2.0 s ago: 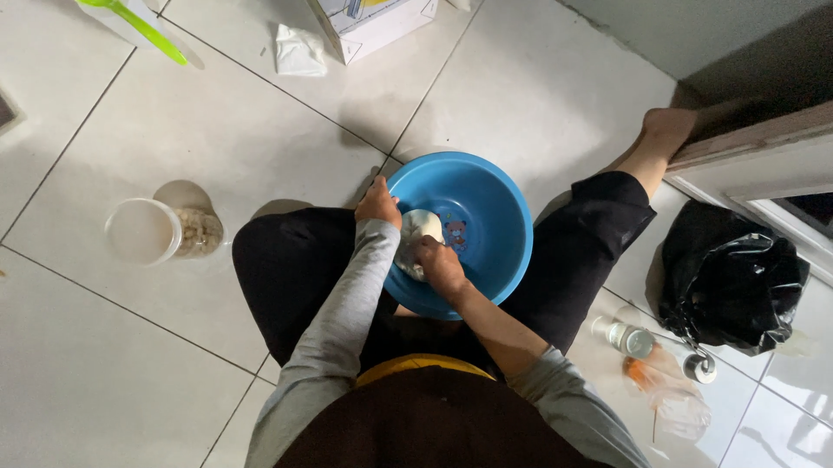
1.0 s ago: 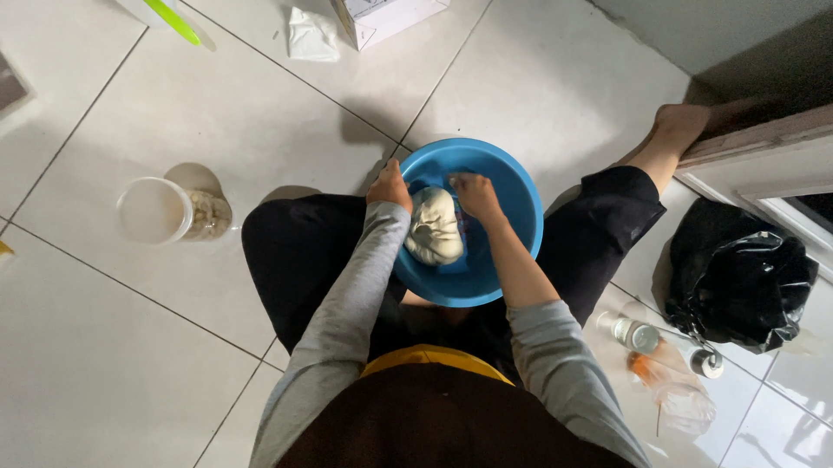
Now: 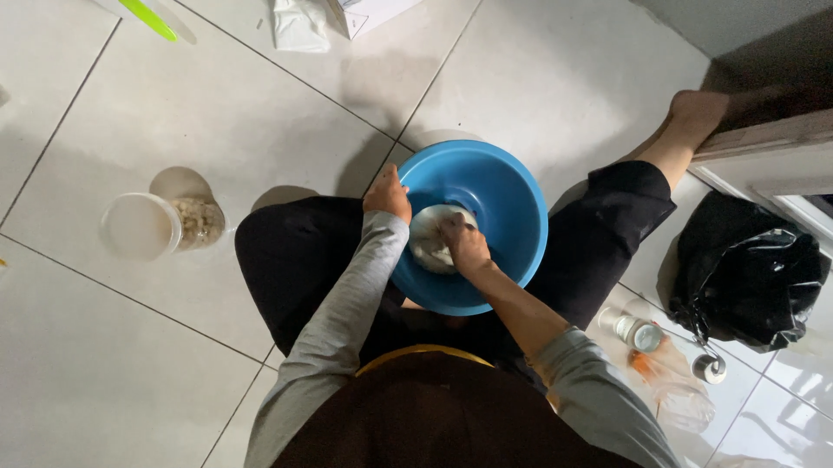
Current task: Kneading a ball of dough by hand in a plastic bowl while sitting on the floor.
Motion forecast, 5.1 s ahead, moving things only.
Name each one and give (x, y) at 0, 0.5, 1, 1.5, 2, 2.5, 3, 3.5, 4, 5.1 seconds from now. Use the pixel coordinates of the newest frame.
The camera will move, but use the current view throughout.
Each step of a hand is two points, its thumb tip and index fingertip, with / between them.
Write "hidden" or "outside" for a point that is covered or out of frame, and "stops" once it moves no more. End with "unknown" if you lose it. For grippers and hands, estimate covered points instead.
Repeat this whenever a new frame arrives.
ball of white dough: (440, 238) (438, 234) (434, 235) (448, 250) (437, 228) (441, 237) (434, 236) (447, 229) (439, 233) (454, 225)
left hand: (404, 188)/(389, 171) (410, 179)/(399, 159) (408, 176)/(399, 160) (407, 180)/(398, 161) (400, 183)/(388, 170) (424, 176)/(397, 154) (416, 176)/(400, 158) (408, 174)/(389, 160) (409, 175)/(391, 163) (407, 218)/(376, 200)
right hand: (448, 232)/(450, 235) (441, 238)/(440, 230) (410, 199)/(416, 199) (445, 272)/(449, 271) (415, 214)/(419, 213) (483, 222)/(483, 210) (419, 247)/(423, 255) (444, 251)/(437, 234) (425, 202)/(436, 204) (437, 213)/(433, 203)

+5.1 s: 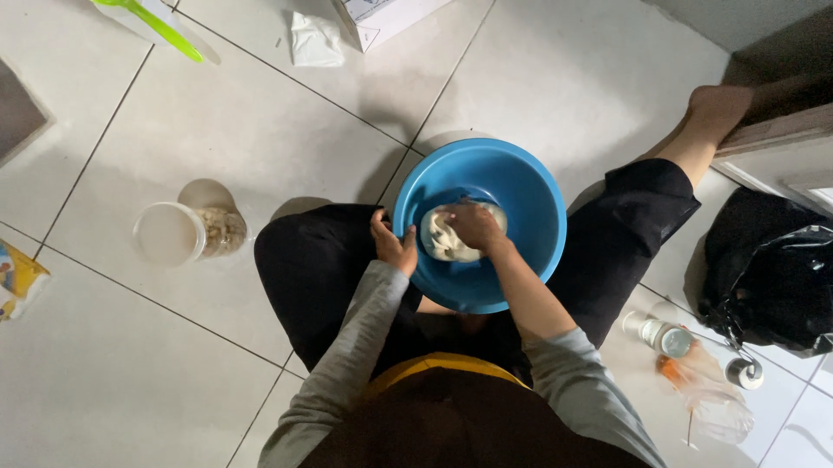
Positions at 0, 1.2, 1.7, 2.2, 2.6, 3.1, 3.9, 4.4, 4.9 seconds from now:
ball of white dough: (461, 231) (458, 243) (457, 228) (457, 236) (453, 247) (460, 254) (463, 231) (459, 238) (447, 245)
left hand: (413, 226)/(383, 211) (408, 237)/(393, 225) (424, 250)/(377, 226) (424, 180)/(405, 166) (402, 218)/(390, 213) (448, 168)/(436, 147) (404, 222)/(388, 216) (420, 185)/(401, 169) (416, 185)/(400, 170)
right hand: (444, 221)/(440, 211) (447, 243)/(452, 238) (439, 225)/(445, 216) (499, 210)/(494, 205) (417, 247)/(427, 252) (456, 259)/(456, 266) (440, 229)/(438, 228) (505, 210)/(499, 207) (438, 248)/(443, 241)

